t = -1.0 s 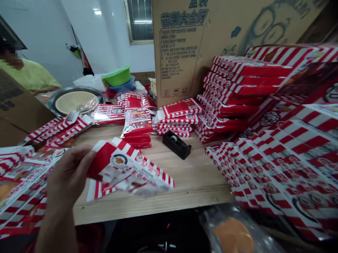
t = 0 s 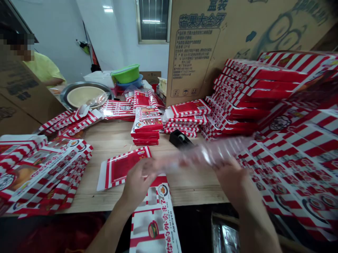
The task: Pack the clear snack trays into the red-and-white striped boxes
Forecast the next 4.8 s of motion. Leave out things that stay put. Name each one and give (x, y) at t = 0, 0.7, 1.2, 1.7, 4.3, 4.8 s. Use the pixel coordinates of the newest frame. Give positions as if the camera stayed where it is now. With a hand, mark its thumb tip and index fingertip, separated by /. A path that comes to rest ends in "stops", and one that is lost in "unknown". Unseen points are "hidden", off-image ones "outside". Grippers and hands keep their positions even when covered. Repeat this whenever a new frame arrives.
red-and-white striped window box: (153, 219) (156, 228) (166, 225) (174, 229) (181, 206) (181, 206)
clear snack tray: (204, 167) (205, 154) (185, 160) (185, 162) hidden hidden
red-and-white striped window box: (124, 167) (124, 167) (124, 167) (124, 167) (205, 221) (177, 213)
left hand: (159, 169)/(159, 162) (144, 181)/(141, 180) (149, 178)/(145, 177) (162, 184)/(155, 199) (161, 216)/(167, 201) (152, 164)/(147, 169)

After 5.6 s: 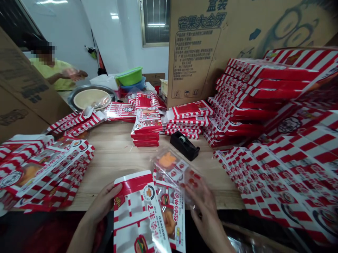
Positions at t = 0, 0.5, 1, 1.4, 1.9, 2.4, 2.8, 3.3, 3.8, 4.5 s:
red-and-white striped window box: (138, 216) (150, 217) (158, 227) (164, 232) (173, 236) (175, 240) (162, 229) (163, 236) (165, 227) (163, 198)
clear snack tray: (180, 176) (184, 169) (204, 136) (190, 169) (189, 173) (187, 182) (166, 204) hidden hidden hidden
left hand: (125, 185)/(129, 184) (141, 185)/(143, 182) (146, 195)/(153, 189) (152, 193)/(151, 189) (159, 203)/(153, 198) (163, 210)/(161, 217) (147, 190)/(141, 200) (152, 194)/(151, 197) (151, 176)/(153, 178) (155, 181)/(154, 170)
right hand: (194, 205)/(188, 190) (195, 180)/(199, 173) (235, 147)/(237, 138) (218, 153)/(210, 143) (201, 153)/(194, 144) (193, 163)/(185, 153) (192, 189)/(181, 180) (187, 216)/(179, 213) (185, 190)/(186, 197) (183, 182)/(189, 174)

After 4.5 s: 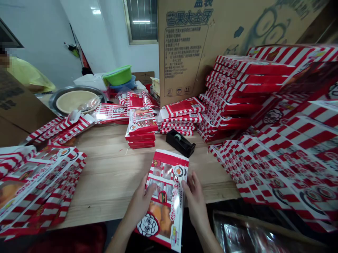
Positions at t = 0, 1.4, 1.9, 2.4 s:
red-and-white striped window box: hidden (127, 160) (143, 157) (135, 153)
red-and-white striped window box: (164, 198) (143, 159) (159, 157) (147, 163)
left hand: (154, 182)/(152, 171) (134, 179)/(137, 165) (136, 180)/(143, 156) (120, 176)/(132, 158)

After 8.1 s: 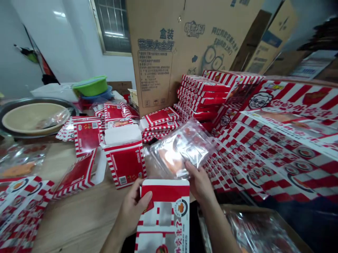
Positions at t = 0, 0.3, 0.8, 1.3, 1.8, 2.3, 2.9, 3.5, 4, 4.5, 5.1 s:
red-and-white striped window box: (165, 219) (164, 231) (165, 235) (158, 238) (155, 237) (148, 213) (142, 185) (145, 184) (145, 187) (146, 190) (148, 186)
clear snack tray: (181, 151) (178, 166) (174, 171) hidden hidden hidden hidden hidden hidden hidden hidden
left hand: (151, 190)/(148, 186) (146, 196)/(143, 195) (149, 207)/(145, 203) (141, 205)/(139, 205) (137, 196)/(138, 194) unknown
right hand: (185, 161)/(183, 160) (187, 186)/(181, 177) (189, 149)/(187, 140) (169, 213)/(168, 220) (168, 198)/(167, 210) (161, 221)/(167, 199) (165, 176)/(162, 163) (153, 181)/(153, 176) (158, 193)/(152, 184) (160, 199)/(151, 186) (162, 195)/(159, 188)

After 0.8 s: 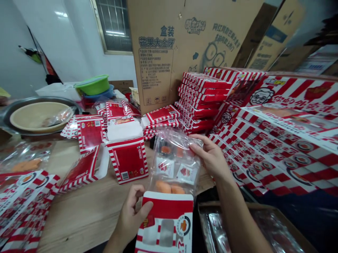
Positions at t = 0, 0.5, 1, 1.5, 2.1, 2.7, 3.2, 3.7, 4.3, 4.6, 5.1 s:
red-and-white striped window box: (166, 226) (159, 229) (156, 227) (150, 204) (143, 179) (147, 177) (146, 180) (148, 183) (149, 180) (151, 183) (150, 180)
left hand: (151, 200)/(146, 196) (142, 198)/(141, 198) (139, 189)/(140, 188) unknown
right hand: (189, 144)/(187, 135) (169, 205)/(169, 212) (168, 191)/(168, 202) (161, 208)/(166, 187) (165, 170)/(162, 157) (154, 174)/(154, 169) (159, 185)/(153, 176) (160, 191)/(152, 178) (163, 187)/(160, 180) (170, 143)/(168, 146) (173, 146)/(173, 148)

